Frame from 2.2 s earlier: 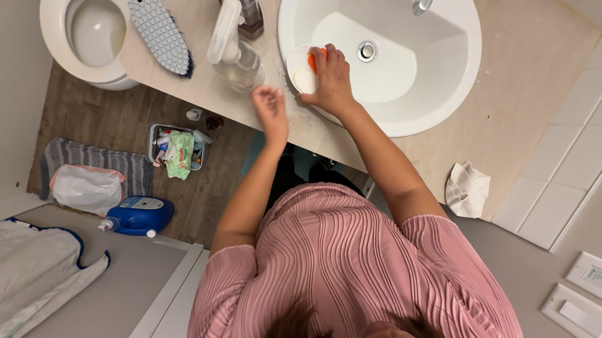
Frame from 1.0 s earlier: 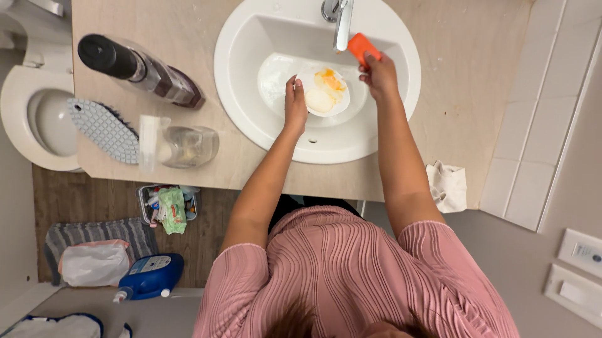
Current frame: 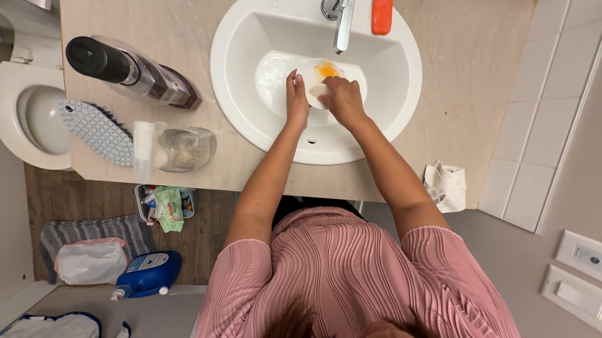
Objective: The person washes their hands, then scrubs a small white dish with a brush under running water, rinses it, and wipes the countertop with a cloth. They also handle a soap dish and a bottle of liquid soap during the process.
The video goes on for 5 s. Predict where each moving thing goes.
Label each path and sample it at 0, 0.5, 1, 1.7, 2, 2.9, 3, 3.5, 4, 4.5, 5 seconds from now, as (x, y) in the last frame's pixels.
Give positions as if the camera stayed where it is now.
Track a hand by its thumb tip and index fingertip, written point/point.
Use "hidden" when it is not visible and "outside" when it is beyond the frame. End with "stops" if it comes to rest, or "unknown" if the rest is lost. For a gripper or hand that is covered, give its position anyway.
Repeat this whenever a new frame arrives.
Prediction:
small white soap dish: (322, 83) (317, 87) (308, 93) (312, 102) (314, 101) (335, 91) (336, 94) (316, 98) (319, 97) (329, 98) (326, 93)
white oval soap bar: (318, 92) (366, 9) (376, 4) (357, 26) stops
left hand: (298, 76)/(299, 71) (290, 80)/(290, 75) (276, 92)/(276, 85) (289, 104)/(288, 95) (291, 95)/(290, 86) (326, 78)/(323, 66) (327, 79)/(325, 67) (314, 82)/(309, 73) (315, 80)/(312, 74) (324, 84)/(318, 71) (313, 80)/(309, 73)
right hand: (322, 99)/(325, 84) (363, 17)/(378, 7) (367, 27)/(378, 23) (192, 248)/(190, 239) (358, 49)/(371, 43) (349, 11)/(346, 19) (351, 10)/(346, 18) (323, 73)/(321, 77) (322, 70)/(322, 75) (327, 71)/(325, 74) (353, 17)/(353, 26)

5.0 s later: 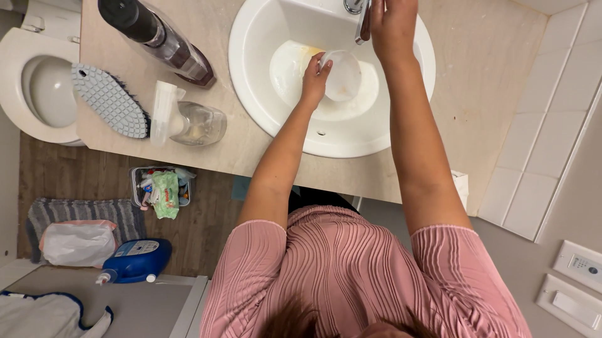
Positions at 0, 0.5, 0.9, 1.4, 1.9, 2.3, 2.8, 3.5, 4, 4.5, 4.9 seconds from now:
small white soap dish: (340, 76) (331, 78) (315, 87) (309, 86) (304, 66) (318, 64) (328, 53) (330, 59) (328, 61) (325, 62) (328, 68)
grey scrub brush with blue bristles: (111, 100) (111, 100) (111, 100) (117, 117) (323, 89) (340, 70) (354, 63) (349, 55) (342, 60) (338, 64) (345, 60)
left hand: (330, 61)/(326, 55) (323, 73)/(311, 68) (313, 83)/(296, 76) (305, 76)/(290, 73) (299, 71)/(293, 65) (316, 78)/(310, 65) (322, 71)/(315, 56) (324, 71)/(320, 57) (325, 71)/(321, 57) (324, 74)/(320, 61) (324, 77)/(321, 62)
right hand: outside/(379, 4) (332, 61)/(330, 43) (125, 157)/(93, 124) (136, 150)/(107, 109) (322, 117)/(331, 78) (336, 95)/(348, 61) (343, 90)/(357, 54) (339, 84)/(352, 48) stops

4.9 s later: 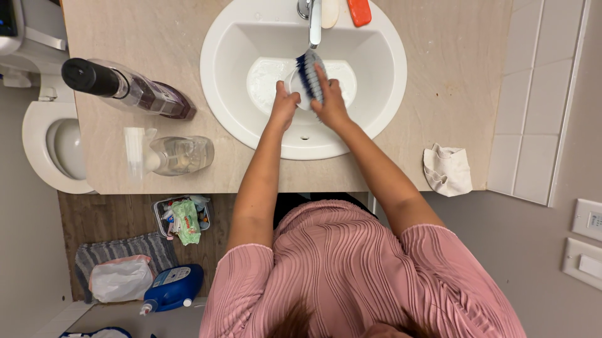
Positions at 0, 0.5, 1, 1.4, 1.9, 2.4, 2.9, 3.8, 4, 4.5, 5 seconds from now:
small white soap dish: (299, 87) (296, 86) (291, 88) (295, 88) (280, 91) (273, 97) (277, 95) (274, 91) (275, 86) (279, 79) (284, 79)
grey scrub brush with blue bristles: (311, 79) (311, 75) (307, 79) (317, 80) (295, 90) (283, 100) (286, 95) (294, 97) (288, 112) (307, 89) (308, 98)
left hand: (298, 97)/(292, 84) (293, 96)/(287, 82) (291, 101)/(283, 88) (290, 100)/(281, 87) (289, 102)/(282, 83) (283, 104)/(275, 86) (281, 105)/(271, 85) (274, 103)/(262, 85) (266, 95)/(262, 85) (276, 94)/(264, 81) (282, 98)/(268, 77)
right hand: (313, 106)/(312, 67) (312, 105)/(313, 63) (313, 106)/(309, 67) (311, 97)/(320, 60) (295, 104)/(298, 66) (288, 112)/(280, 75) (289, 109)/(284, 71) (297, 119)/(290, 84) (297, 128)/(285, 95) (310, 111)/(299, 79) (313, 114)/(301, 82)

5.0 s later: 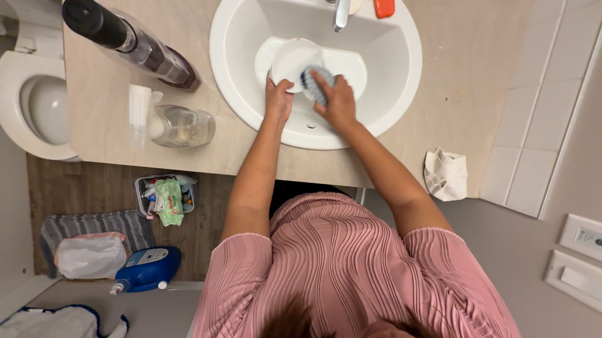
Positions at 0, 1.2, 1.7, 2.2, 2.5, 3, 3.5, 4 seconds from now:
small white soap dish: (295, 65) (307, 70) (312, 71) (308, 68) (306, 70) (297, 68) (311, 79) (298, 72)
grey scrub brush with blue bristles: (319, 86) (330, 64) (346, 71) (332, 64) (328, 69) (308, 74) (326, 68) (311, 69)
left hand: (291, 83)/(280, 61) (306, 86)/(299, 64) (305, 80)/(299, 59) (304, 78)/(300, 56) (303, 81)/(300, 60) (301, 80)/(302, 60) (308, 85)/(307, 67) (309, 81)/(308, 64)
right hand: (320, 104)/(314, 70) (323, 55)/(345, 37) (339, 61)/(363, 43) (322, 61)/(345, 37) (320, 66)/(341, 39) (306, 80)/(318, 48) (316, 77)/(328, 44) (309, 76)/(322, 43)

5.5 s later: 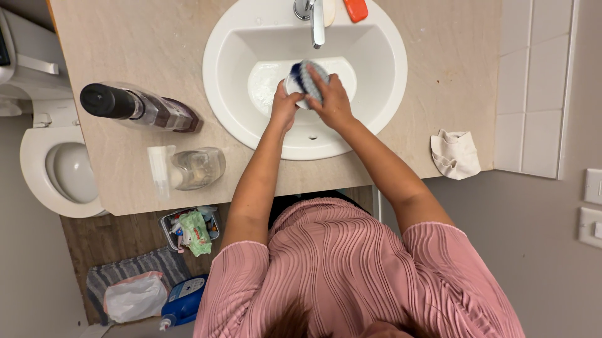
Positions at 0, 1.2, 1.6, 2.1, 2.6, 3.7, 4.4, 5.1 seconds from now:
small white soap dish: (295, 86) (301, 89) (300, 88) (302, 87) (282, 80) (289, 72) (301, 77) (316, 73)
grey scrub brush with blue bristles: (310, 84) (315, 85) (313, 86) (320, 78) (298, 86) (317, 80) (370, 57) (325, 8)
left hand: (301, 94)/(294, 75) (305, 98)/(300, 77) (305, 98)/(300, 77) (300, 99)/(292, 77) (291, 91)/(285, 68) (276, 74)/(274, 70) (298, 80)/(292, 67) (317, 69)/(308, 55)
right hand: (307, 101)/(307, 66) (311, 94)/(316, 61) (307, 96)/(312, 62) (315, 92)/(321, 58) (295, 99)/(298, 63) (310, 100)/(309, 66) (382, 45)/(360, 38) outside

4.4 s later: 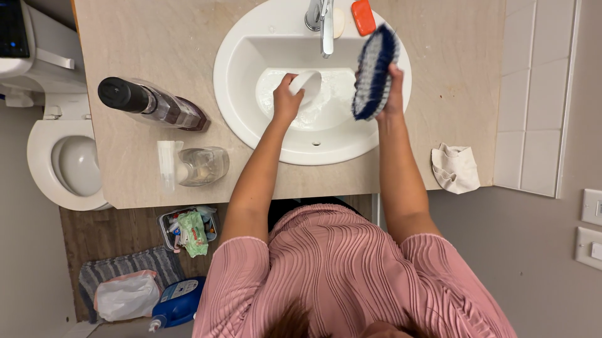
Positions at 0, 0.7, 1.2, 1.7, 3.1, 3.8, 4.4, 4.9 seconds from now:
small white soap dish: (307, 87) (322, 85) (317, 74) (292, 82) (326, 76) (316, 82) (300, 81) (313, 85)
grey scrub brush with blue bristles: (374, 72) (336, 24) (354, 42) (323, 91) (348, 93) (326, 108) (323, 112) (323, 112)
left hand: (304, 90)/(299, 78) (323, 81)/(315, 67) (322, 72)/(313, 60) (283, 65)/(275, 63) (327, 70)/(320, 60) (321, 75)/(314, 61) (281, 60)/(281, 62) (306, 65)/(300, 61)
right hand: (387, 62)/(366, 54) outside (377, 15)/(349, 18) (327, 76)/(322, 73) (354, 78)/(362, 73) (341, 81)/(350, 70) (312, 68)/(312, 66) (322, 69)/(321, 70)

